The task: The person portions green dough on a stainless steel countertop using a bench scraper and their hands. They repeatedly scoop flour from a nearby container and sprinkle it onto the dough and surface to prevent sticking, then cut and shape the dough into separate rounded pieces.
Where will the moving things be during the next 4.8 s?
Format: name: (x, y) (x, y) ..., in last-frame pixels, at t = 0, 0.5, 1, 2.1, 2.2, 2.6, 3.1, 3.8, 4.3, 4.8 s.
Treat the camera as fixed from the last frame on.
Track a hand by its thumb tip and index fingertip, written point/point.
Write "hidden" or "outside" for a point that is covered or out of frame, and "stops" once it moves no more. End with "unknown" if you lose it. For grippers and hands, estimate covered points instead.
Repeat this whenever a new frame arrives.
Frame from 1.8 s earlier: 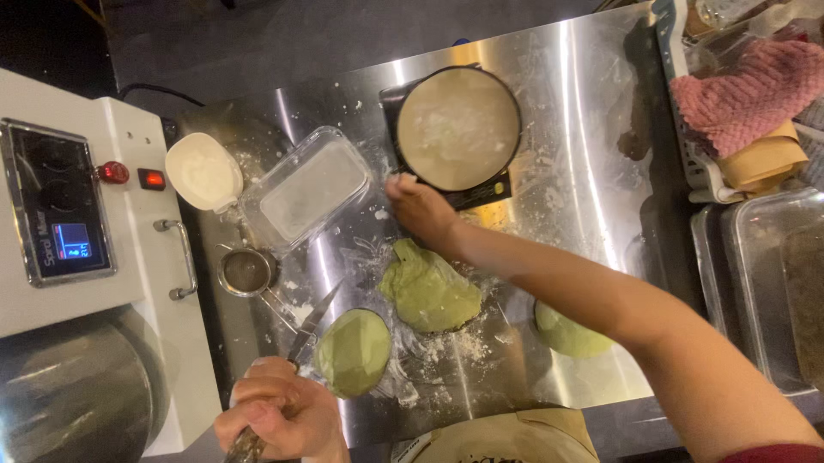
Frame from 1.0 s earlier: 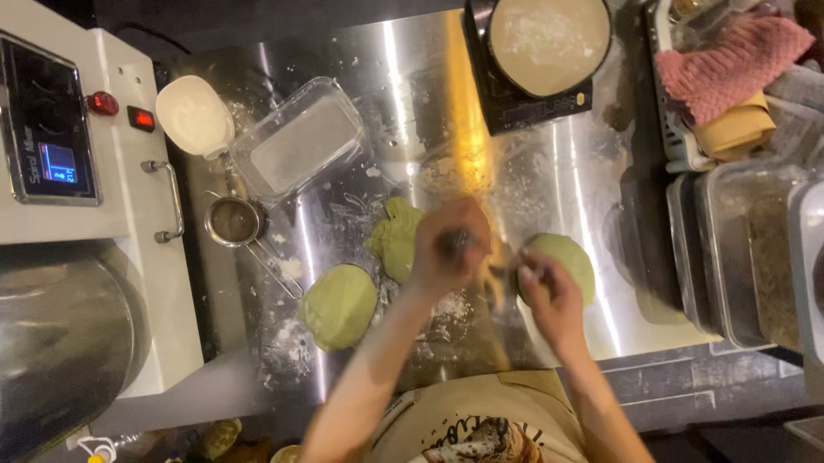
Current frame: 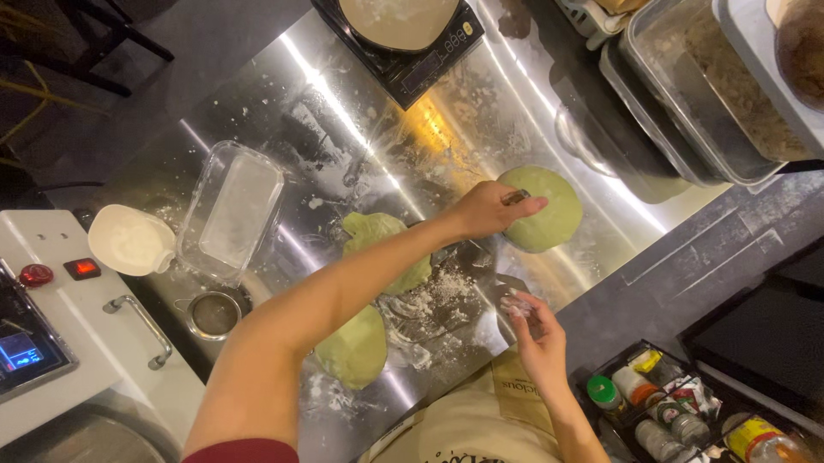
metal scraper with handle: (510, 206) (465, 207) outside (341, 457) outside outside (353, 417) (357, 405) (437, 363) (433, 366)
rounded green dough piece: (353, 347) (353, 347) (337, 347) (355, 345) (355, 345) (355, 345) (351, 344) (350, 345) (459, 307) (456, 304)
smooth green dough ball: (539, 210) (512, 207) stops
left hand: (543, 205)/(512, 225) (549, 226)/(508, 220) outside outside outside outside outside/(357, 458) (363, 440)/(360, 426) (436, 393)/(434, 385) (436, 388)/(424, 399)
right hand: (513, 314)/(514, 295) (528, 281)/(529, 263) (338, 353)/(319, 316) (412, 363)/(396, 324) (399, 398)/(374, 362) (384, 389)/(350, 356) (352, 368)/(334, 309) (345, 388)/(333, 320) (457, 330)/(470, 272) (456, 334)/(459, 283)

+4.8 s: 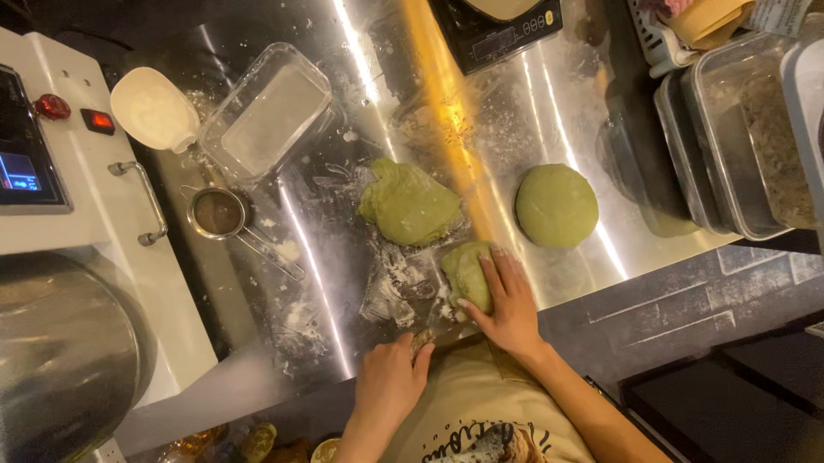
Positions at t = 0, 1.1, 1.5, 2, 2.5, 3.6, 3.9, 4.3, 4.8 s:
metal scraper with handle: (433, 324) (346, 316) (372, 344) (390, 330) (408, 267) (308, 309) (326, 299) (311, 313) (326, 311)
rounded green dough piece: (471, 275) (462, 286) (465, 299) stops
lumpy green dough piece: (409, 203) (409, 203) (409, 203) (398, 221) (408, 209) (388, 199) (398, 183) stops
left hand: (431, 345)/(413, 352) (333, 376)/(316, 365) (372, 404)/(372, 398) (396, 372)/(396, 372) (414, 295)/(410, 296) (314, 367)/(305, 362) (329, 359)/(326, 348) (300, 371)/(305, 357) (321, 373)/(319, 363)
right hand: (463, 303)/(484, 255) (477, 300)/(490, 255) (480, 270)/(470, 237) (437, 217)/(429, 185) (434, 221)/(437, 179) (355, 199)/(334, 178) (178, 158)/(161, 157) (192, 136)/(193, 140) (142, 149)/(140, 154)

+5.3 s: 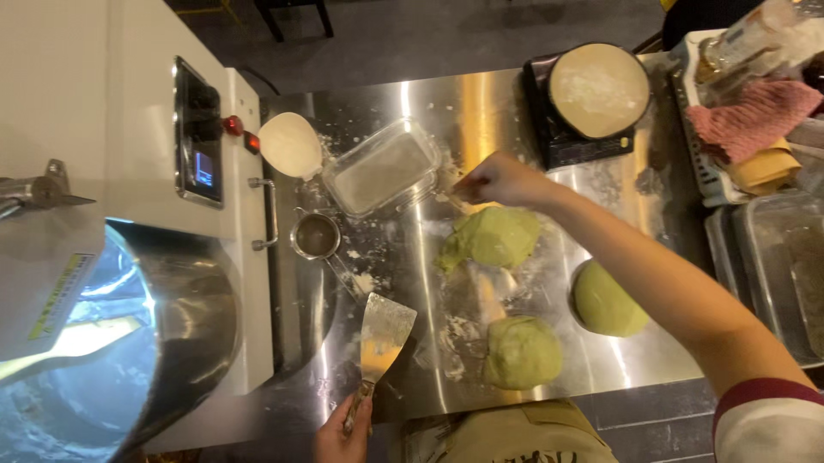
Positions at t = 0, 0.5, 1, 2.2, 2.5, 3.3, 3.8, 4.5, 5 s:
metal scraper with handle: (381, 342) (403, 345) (399, 361) (439, 348) (463, 334) (435, 309) (446, 347) (570, 301) (616, 224)
left hand: (366, 404)/(361, 393) (390, 407)/(385, 393) (389, 424)/(381, 408) (428, 388)/(424, 391) (473, 358)/(458, 361) (429, 347)/(424, 357) (444, 388)/(437, 395) (571, 300)/(583, 323) (502, 312)/(538, 331)
right hand: (465, 195)/(455, 189) (523, 198)/(513, 187) (498, 219)/(496, 217) (507, 279)/(498, 264) (533, 249)/(526, 225) (514, 224)/(508, 201) (522, 214)/(515, 196) (573, 333)/(575, 297) (636, 217)/(637, 216)

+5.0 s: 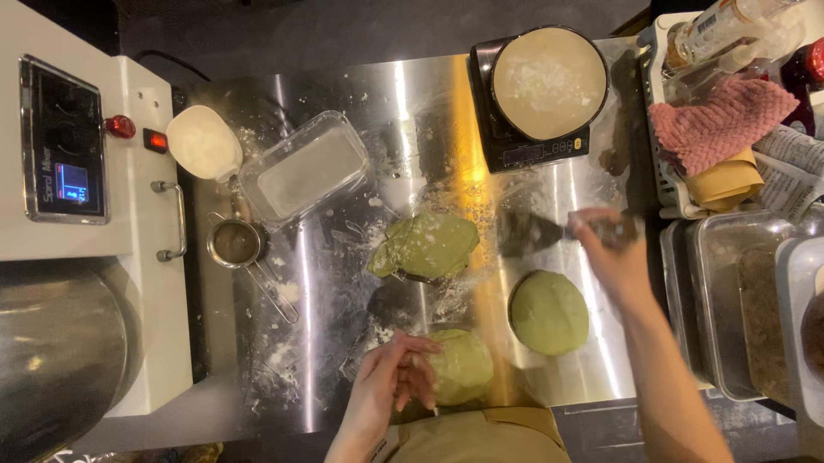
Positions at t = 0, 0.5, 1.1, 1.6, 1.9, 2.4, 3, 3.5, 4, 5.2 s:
metal scraper with handle: (554, 231) (515, 196) (459, 253) (494, 259) (508, 249) (455, 260) (444, 206) (518, 245) (497, 292) (471, 191)
lumpy green dough piece: (426, 246) (426, 246) (396, 263) (417, 261) (417, 261) (417, 261) (417, 261) (417, 261) (417, 261) (406, 260)
left hand: (396, 332)/(438, 351) (395, 327)/(433, 344) (399, 334)/(433, 350) (392, 345)/(419, 360) (395, 353)/(420, 365) (438, 330)/(404, 263) (458, 135)/(471, 145) (600, 212)/(589, 218) (529, 300)/(510, 301) (510, 114)/(495, 140)
right hand: (575, 226)/(577, 223) (538, 178)/(537, 173) (468, 241)/(471, 237) (497, 246)/(506, 242) (521, 239)/(524, 233) (449, 274)/(445, 219) (523, 279)/(539, 263) (510, 333)/(523, 323) (489, 347)/(495, 336) (415, 260)/(445, 243)

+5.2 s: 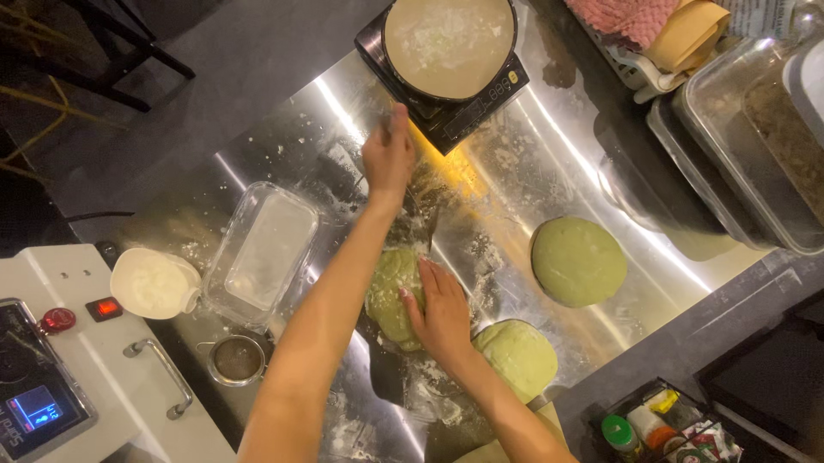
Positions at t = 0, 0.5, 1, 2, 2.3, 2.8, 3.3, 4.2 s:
metal scraper with handle: (415, 199) (422, 248) (373, 240) (376, 421) (421, 444) (432, 387) (426, 404) (354, 341)
lumpy green dough piece: (398, 297) (401, 328) (394, 311) (395, 313) (398, 332) (398, 317) (391, 312) (407, 305)
left hand: (401, 109)/(406, 139) (418, 188)/(420, 212) (335, 212)/(360, 209) outside outside (452, 424)/(428, 408) outside/(424, 446) (345, 367)/(340, 346)
right hand: (406, 293)/(423, 259) (409, 333)/(417, 299) (408, 327)/(420, 290) (428, 323)/(417, 283) (447, 329)/(419, 317) (421, 364)/(386, 349) (410, 349)/(370, 324) (435, 300)/(423, 255)

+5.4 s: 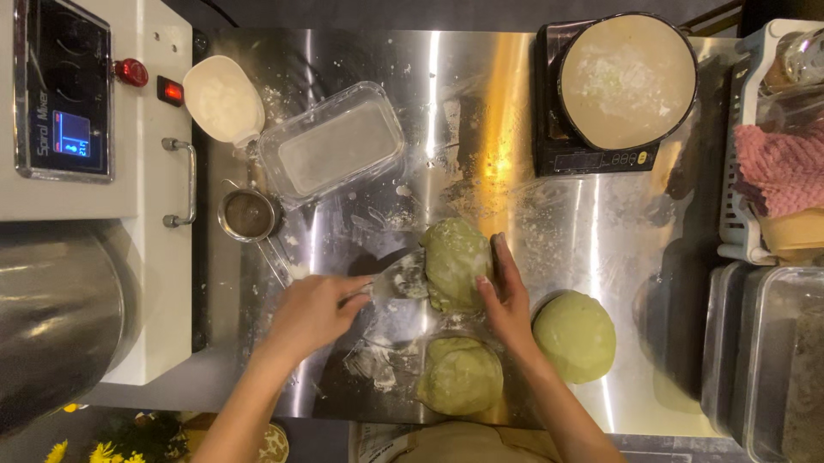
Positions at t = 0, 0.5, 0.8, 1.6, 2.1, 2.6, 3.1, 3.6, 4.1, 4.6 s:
metal scraper with handle: (393, 279) (449, 276) (384, 265) (441, 244) (413, 298) (452, 297) (404, 315) (483, 138) (508, 139) (542, 184)
lumpy green dough piece: (457, 265) (489, 247) (487, 253) (496, 259) (489, 255) (494, 250) (497, 239) (488, 241) (504, 228) (487, 256)
left hand: (366, 299)/(371, 280) (428, 296)/(423, 278) (350, 296)/(350, 269) (412, 251)/(415, 242) (381, 334)/(385, 305) (435, 327)/(431, 302) (380, 355)/(375, 328) (446, 128)/(435, 114) (516, 51)/(505, 95) (603, 137)/(573, 160)
right hand: (480, 277)/(500, 238) (480, 262)/(492, 225) (495, 267)/(506, 227) (505, 266)/(529, 233) (522, 260)/(530, 231) (495, 268)/(529, 233) (481, 260)/(530, 219) (481, 257)/(526, 221) (480, 260)/(529, 235) (463, 287)/(519, 267)

